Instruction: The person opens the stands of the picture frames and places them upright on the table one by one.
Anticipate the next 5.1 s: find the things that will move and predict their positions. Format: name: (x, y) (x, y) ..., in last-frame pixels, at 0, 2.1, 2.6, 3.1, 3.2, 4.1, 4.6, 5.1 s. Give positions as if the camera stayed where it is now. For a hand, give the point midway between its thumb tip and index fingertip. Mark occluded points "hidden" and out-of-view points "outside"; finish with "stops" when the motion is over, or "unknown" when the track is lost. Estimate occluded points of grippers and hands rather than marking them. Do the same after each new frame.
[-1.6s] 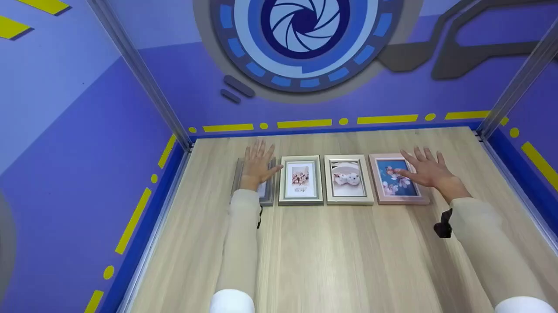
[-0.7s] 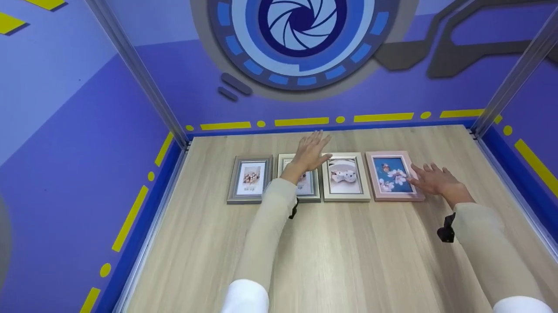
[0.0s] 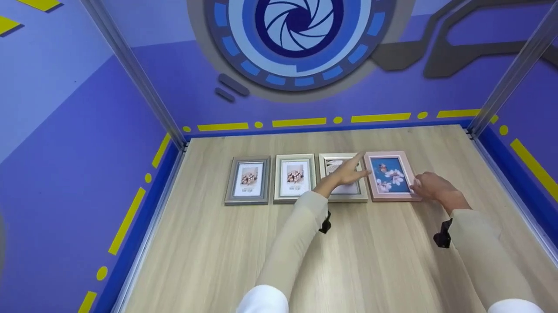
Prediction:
pink picture frame with blue bird photo: (392, 176) (391, 175) (395, 176) (398, 171) (398, 169) (372, 162) (353, 162) (347, 160)
left hand: (370, 164) (389, 184) (393, 179) (386, 175) (381, 175) (356, 172) (338, 172) (333, 167)
right hand: (417, 188) (413, 188) (417, 190) (423, 182) (422, 181) (397, 171) (381, 168) (367, 170)

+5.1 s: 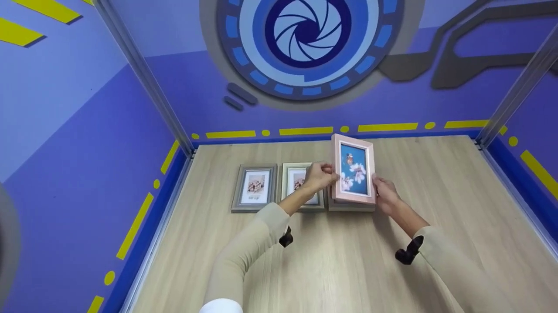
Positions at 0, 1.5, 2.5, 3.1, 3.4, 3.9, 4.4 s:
pink picture frame with blue bird photo: (354, 170) (368, 169) (371, 170) stops
left hand: (340, 176) (367, 174) (367, 190) (365, 190) (361, 191) (354, 187) (353, 188)

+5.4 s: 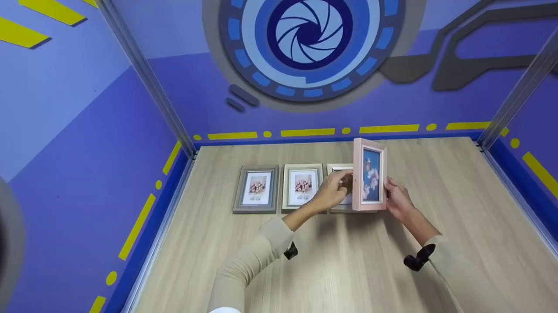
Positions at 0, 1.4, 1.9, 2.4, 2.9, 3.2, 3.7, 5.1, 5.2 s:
pink picture frame with blue bird photo: (371, 175) (367, 175) (381, 171) (394, 166) (407, 167) (413, 168) stops
left hand: (352, 183) (346, 184) (357, 177) (371, 171) (384, 171) (390, 175) (395, 179) (378, 183) (370, 183)
right hand: (386, 181) (392, 180) (406, 177) (421, 174) (434, 176) (440, 178) (441, 182) (434, 205) (427, 207)

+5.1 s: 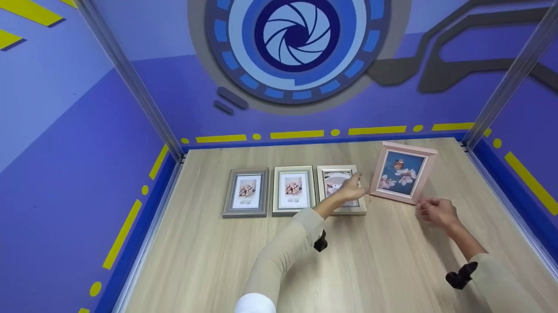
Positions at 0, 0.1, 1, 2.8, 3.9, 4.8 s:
left hand: (367, 185) (359, 185) (325, 196) (334, 197) (325, 188) (324, 175)
right hand: (421, 205) (415, 207) (369, 204) (361, 203) (365, 195) (362, 192)

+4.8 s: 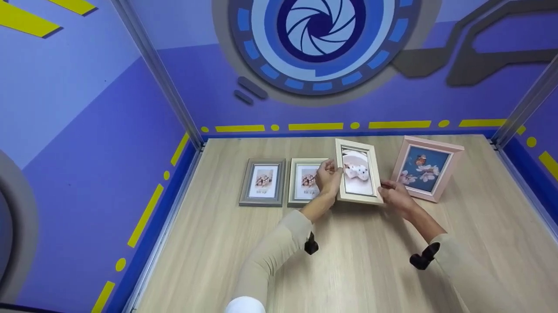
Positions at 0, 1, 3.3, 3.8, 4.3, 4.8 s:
cream picture frame with white figurines photo: (357, 171) (365, 171) (374, 173) (373, 175) (370, 175) (366, 174)
left hand: (342, 168) (362, 170) (357, 192) (350, 190) (349, 191) (350, 180)

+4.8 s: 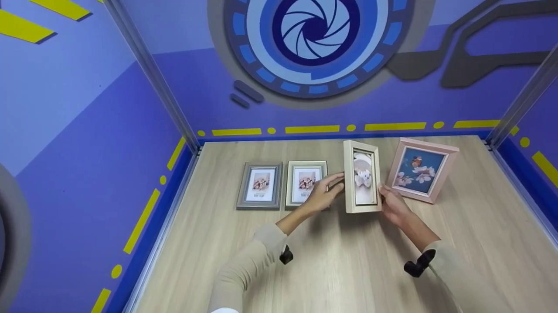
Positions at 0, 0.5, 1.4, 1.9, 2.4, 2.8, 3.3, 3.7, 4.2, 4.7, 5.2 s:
cream picture frame with white figurines photo: (363, 177) (362, 175) (361, 171) (358, 165) stops
left hand: (347, 182) (346, 181) (341, 176) (338, 170) (340, 169) (340, 171) (340, 172) (340, 173) (330, 174) (306, 180) (297, 187)
right hand: (377, 188) (384, 182) (387, 178) (383, 174) (383, 177) (383, 178) (382, 176) (383, 176) (380, 194) (353, 200) (339, 199)

